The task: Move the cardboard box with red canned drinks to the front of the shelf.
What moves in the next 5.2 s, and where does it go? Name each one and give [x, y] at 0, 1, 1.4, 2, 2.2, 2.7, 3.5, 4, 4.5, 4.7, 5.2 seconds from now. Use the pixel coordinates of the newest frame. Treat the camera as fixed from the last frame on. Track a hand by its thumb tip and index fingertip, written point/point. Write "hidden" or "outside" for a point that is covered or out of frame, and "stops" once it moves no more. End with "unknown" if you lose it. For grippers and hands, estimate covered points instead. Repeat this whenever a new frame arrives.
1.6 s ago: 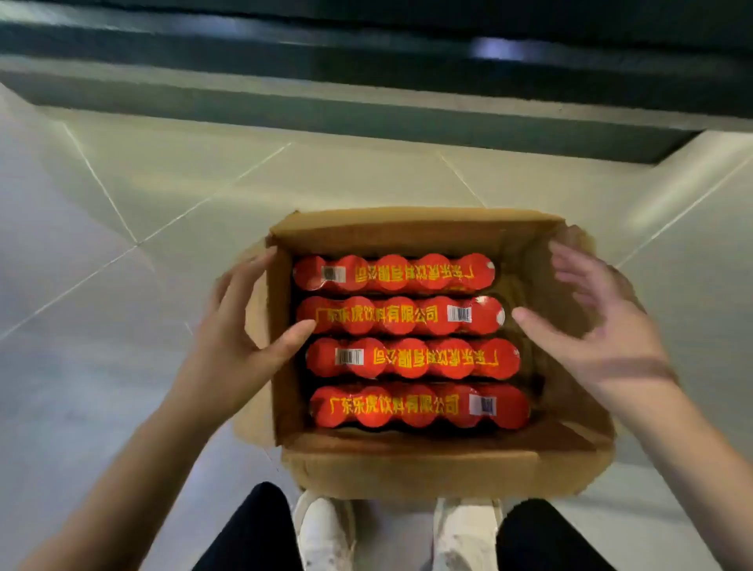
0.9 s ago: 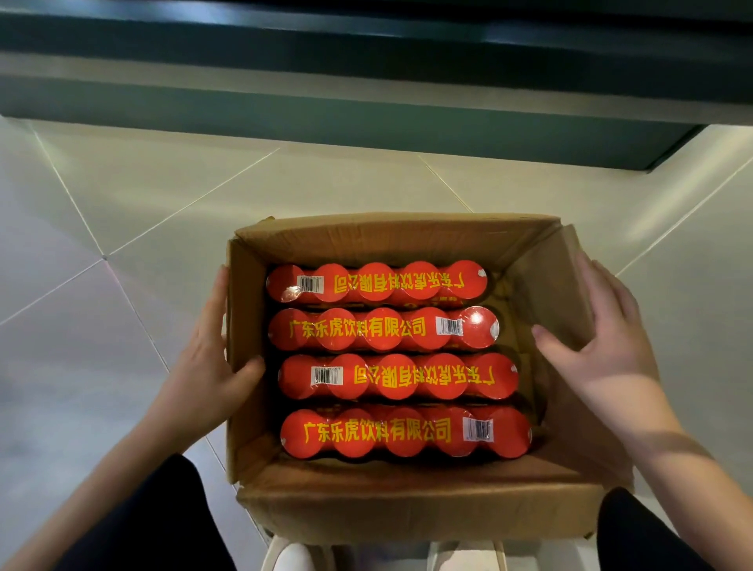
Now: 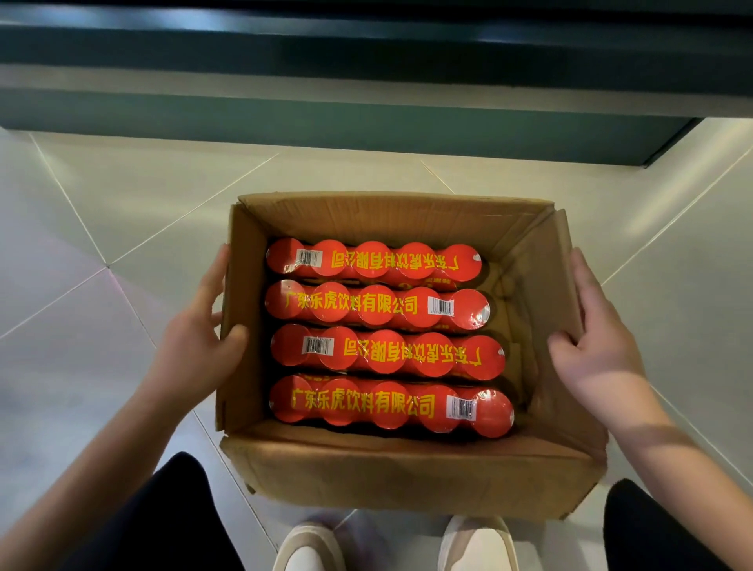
red five-can drink pack: [376, 305] [376, 306] [375, 306] [381, 303] [386, 301] [393, 292] hidden hidden hidden hidden hidden
red five-can drink pack: [373, 260] [372, 262] [372, 261] [381, 257] [387, 254] [395, 242] hidden hidden hidden hidden hidden
left hand: [239, 327]/[229, 240] [238, 341]/[226, 256] [232, 344]/[229, 260] [223, 343]/[223, 253] [222, 339]/[231, 247] [210, 333]/[224, 233] unknown
right hand: [554, 332]/[575, 246] [553, 336]/[572, 248] [555, 334]/[571, 251] [566, 338]/[581, 258] [565, 341]/[585, 261] [599, 349]/[606, 263] unknown

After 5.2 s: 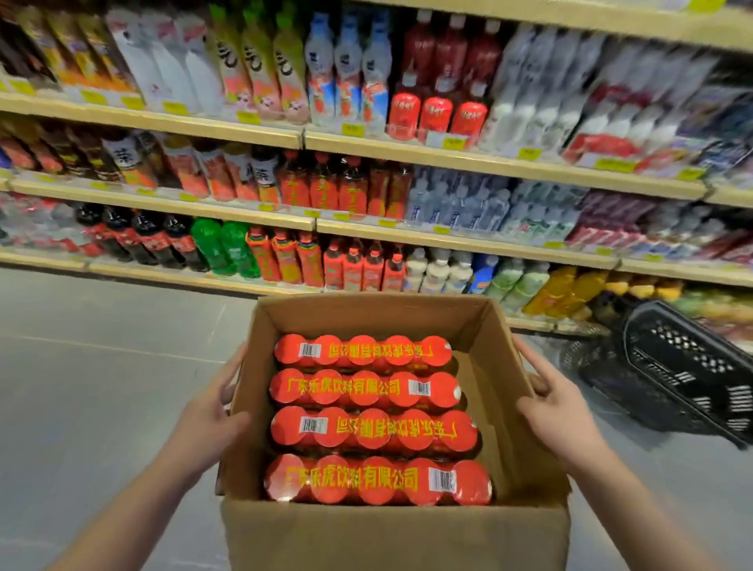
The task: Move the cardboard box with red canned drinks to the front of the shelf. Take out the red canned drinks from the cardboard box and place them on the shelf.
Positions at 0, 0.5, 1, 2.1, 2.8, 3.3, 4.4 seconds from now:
open cardboard box: [391, 430] [411, 330] [413, 346] [407, 351] stops
red five-can drink pack: [378, 480] [395, 360] [403, 363] [401, 366] stops
red five-can drink pack: [373, 431] [398, 332] [403, 344] [402, 350] stops
red five-can drink pack: [365, 390] [397, 313] [401, 330] [400, 337] stops
red five-can drink pack: [362, 351] [398, 293] [401, 316] [400, 324] stops
left hand: [248, 417]/[248, 347] [322, 313]/[331, 270] [345, 334]/[352, 303] [358, 342]/[358, 317] [365, 335]/[362, 314] [381, 341]/[382, 321] [374, 373]/[381, 359]
right hand: [523, 406]/[508, 340] [501, 352]/[498, 300] [472, 350]/[473, 318] [451, 352]/[458, 330] [450, 346]/[459, 327] [429, 347]/[437, 326] [426, 385]/[427, 369]

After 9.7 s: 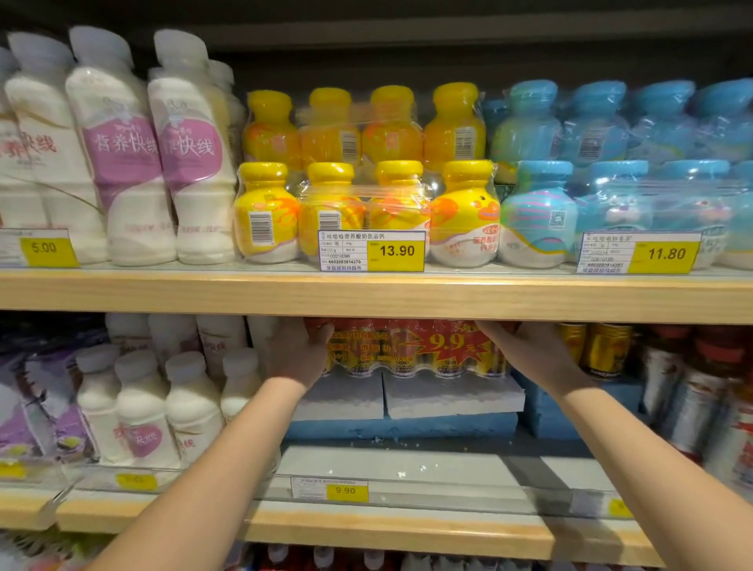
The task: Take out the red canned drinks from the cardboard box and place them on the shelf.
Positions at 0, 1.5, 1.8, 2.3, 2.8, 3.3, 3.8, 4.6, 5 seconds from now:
left hand: [329, 324]/[310, 314] [336, 345]/[308, 314] [338, 369]/[310, 360] [304, 529]/[284, 457] outside outside outside outside outside
right hand: [475, 313]/[488, 338] [479, 352]/[503, 317] [479, 381]/[499, 342] outside/[475, 499] outside outside outside outside outside

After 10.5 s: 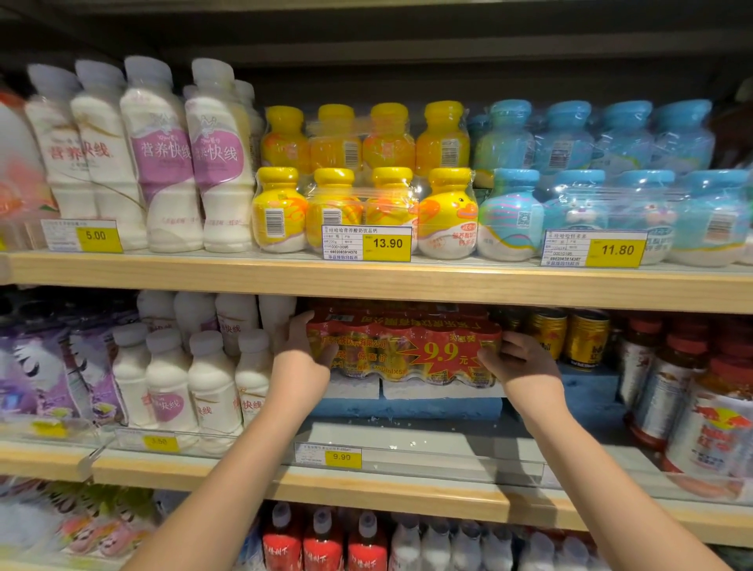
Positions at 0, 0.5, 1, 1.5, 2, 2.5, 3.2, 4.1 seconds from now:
left hand: [333, 347]/[308, 313] [337, 349]/[312, 315] [340, 356]/[321, 360] [328, 395]/[308, 347] outside outside outside outside
right hand: [478, 351]/[492, 336] [476, 341]/[492, 327] [478, 357]/[495, 339] [458, 414]/[481, 375] outside outside outside outside

